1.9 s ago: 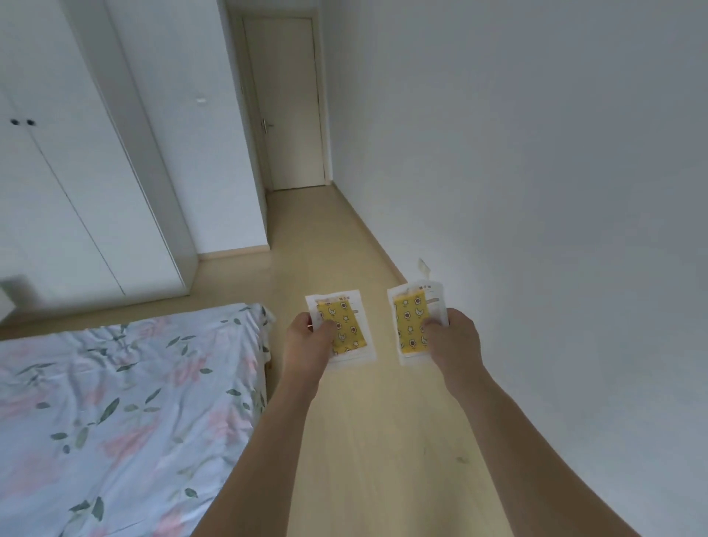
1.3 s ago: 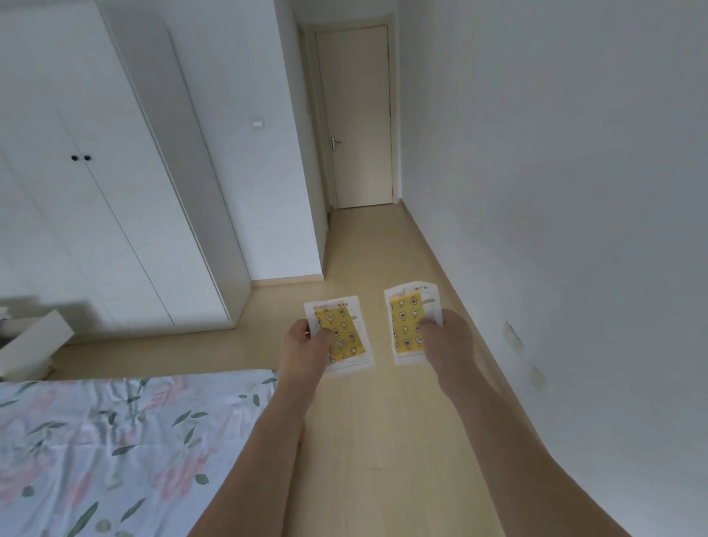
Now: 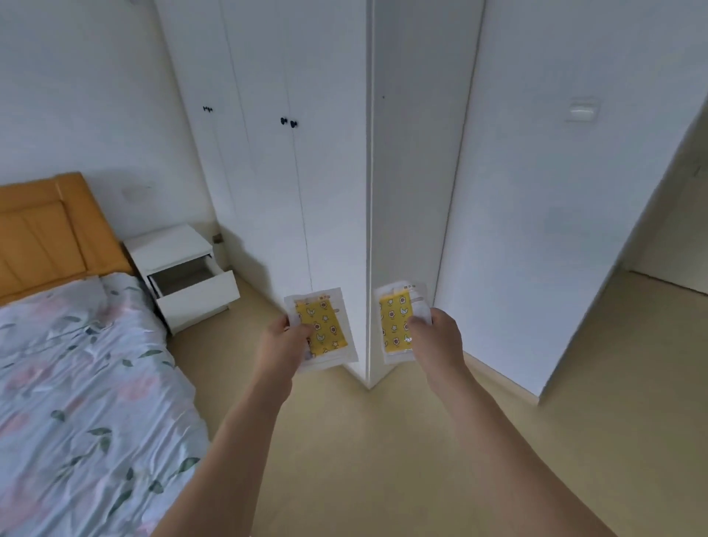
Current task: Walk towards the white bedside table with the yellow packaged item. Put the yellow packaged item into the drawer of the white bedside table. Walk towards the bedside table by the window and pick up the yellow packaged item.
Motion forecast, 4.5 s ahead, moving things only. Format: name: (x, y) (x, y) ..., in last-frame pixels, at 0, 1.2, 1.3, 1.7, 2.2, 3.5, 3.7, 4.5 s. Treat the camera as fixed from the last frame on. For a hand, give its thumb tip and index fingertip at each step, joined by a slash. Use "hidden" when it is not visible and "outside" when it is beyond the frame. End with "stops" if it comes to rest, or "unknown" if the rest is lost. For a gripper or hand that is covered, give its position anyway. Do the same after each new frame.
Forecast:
yellow packet with white border: (322, 327) (171, 201) (162, 191) (155, 214) (189, 285) hidden hidden hidden
yellow packet with white border: (399, 321) (210, 193) (203, 183) (184, 208) (202, 277) hidden hidden hidden
left hand: (309, 329)/(315, 317) (163, 200)/(162, 198) (155, 189)/(154, 188) (149, 213)/(149, 212) (183, 285)/(182, 287) (77, 218)/(60, 219) (56, 240)/(32, 242) outside
right hand: (417, 325)/(409, 329) (218, 189)/(212, 190) (210, 180)/(205, 181) (191, 205)/(187, 206) (207, 274)/(207, 275) (97, 207)/(81, 208) (74, 229)/(50, 232) (162, 527)/outside

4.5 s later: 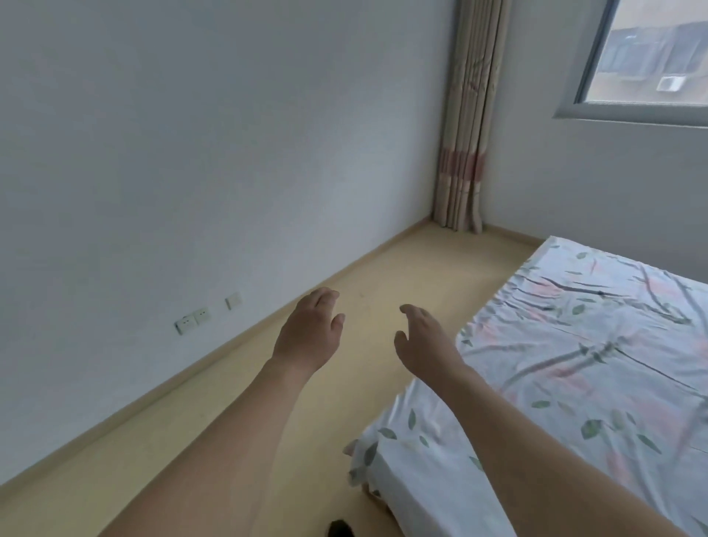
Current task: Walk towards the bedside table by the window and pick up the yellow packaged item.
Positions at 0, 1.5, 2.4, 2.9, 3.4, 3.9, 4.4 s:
left hand: (339, 311)/(333, 290) (415, 131)/(417, 126) (509, 93)/(512, 88) (585, 87)/(592, 81) (663, 84)/(674, 79) outside outside
right hand: (405, 334)/(404, 311) (432, 138)/(436, 135) (523, 103)/(530, 99) (596, 100)/(605, 97) (670, 94)/(684, 91) outside outside

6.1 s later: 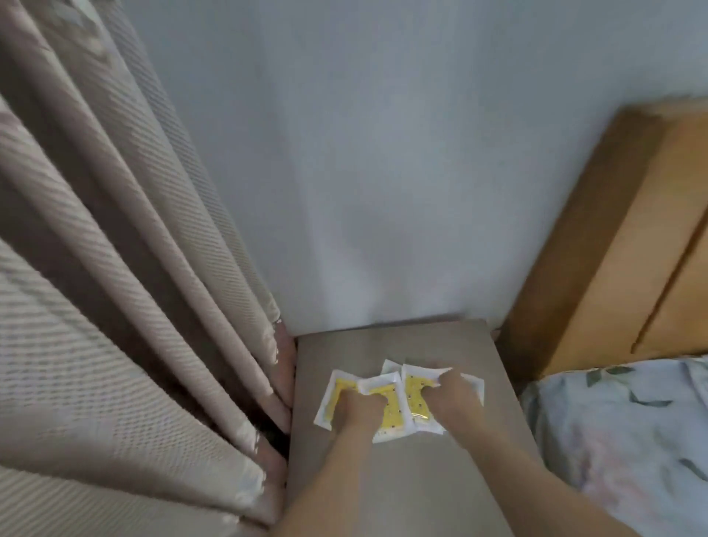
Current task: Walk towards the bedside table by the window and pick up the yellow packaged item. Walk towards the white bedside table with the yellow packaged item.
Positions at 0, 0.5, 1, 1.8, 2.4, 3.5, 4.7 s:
yellow packet with white border: (385, 406) (382, 406) (368, 397) outside hidden hidden hidden
yellow packet with white border: (423, 396) (419, 392) (434, 369) hidden hidden hidden hidden
left hand: (383, 403)/(369, 404) (393, 405)/(357, 403) (360, 396)/(356, 388) outside unknown
right hand: (435, 393)/(439, 388) (419, 399)/(448, 393) (446, 384)/(440, 387) unknown

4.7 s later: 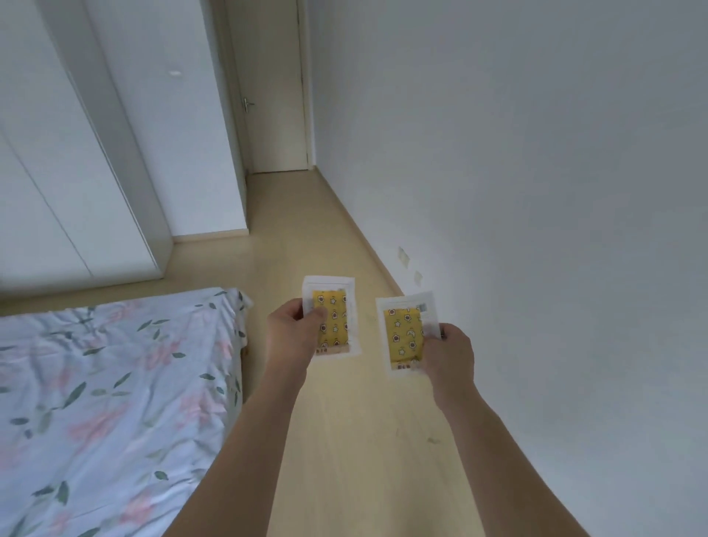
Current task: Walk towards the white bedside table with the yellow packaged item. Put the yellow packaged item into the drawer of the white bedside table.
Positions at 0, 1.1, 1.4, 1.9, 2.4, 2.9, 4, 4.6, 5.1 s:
yellow packet with white border: (331, 317) (247, 157) (229, 138) (190, 123) (95, 126) outside outside outside outside
yellow packet with white border: (406, 333) (278, 162) (255, 145) (207, 132) (108, 134) (3, 143) outside outside outside
left hand: (320, 310)/(327, 303) (242, 153)/(244, 149) (225, 136)/(226, 132) (184, 125)/(186, 123) (84, 134)/(85, 130) outside outside outside outside
right hand: (431, 343)/(420, 344) (289, 158)/(284, 159) (265, 142)/(261, 142) (216, 131)/(211, 132) (114, 134)/(111, 135) (9, 142)/(6, 145) outside outside outside

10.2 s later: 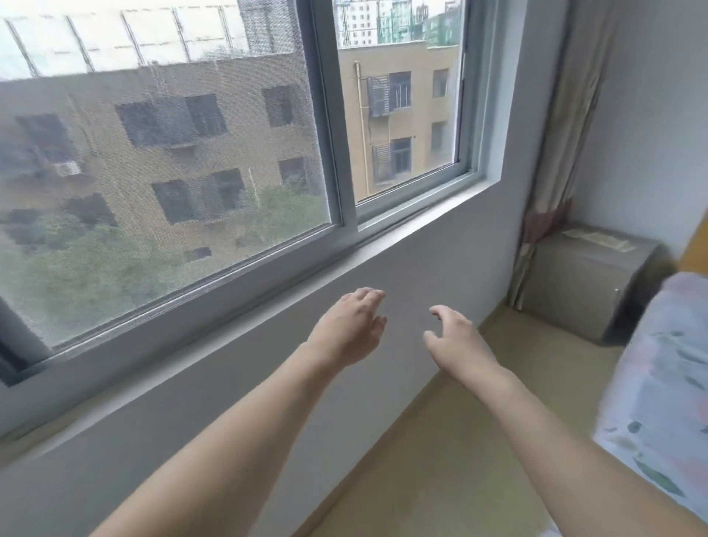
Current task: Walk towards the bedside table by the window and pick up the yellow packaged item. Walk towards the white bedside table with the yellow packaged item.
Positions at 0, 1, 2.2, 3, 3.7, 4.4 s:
yellow packet with white border: hidden (598, 237) (598, 237) (598, 242) (648, 170) outside
yellow packet with white border: hidden (613, 242) (613, 242) (612, 248) (666, 173) outside
left hand: (383, 312)/(381, 287) (540, 172)/(539, 172) (612, 160)/(607, 161) (597, 231)/(593, 234) (643, 163)/(647, 164) outside
right hand: (430, 329)/(431, 305) (578, 187)/(582, 181) (646, 174)/(649, 176) (626, 244)/(631, 250) (680, 169)/(679, 170) outside

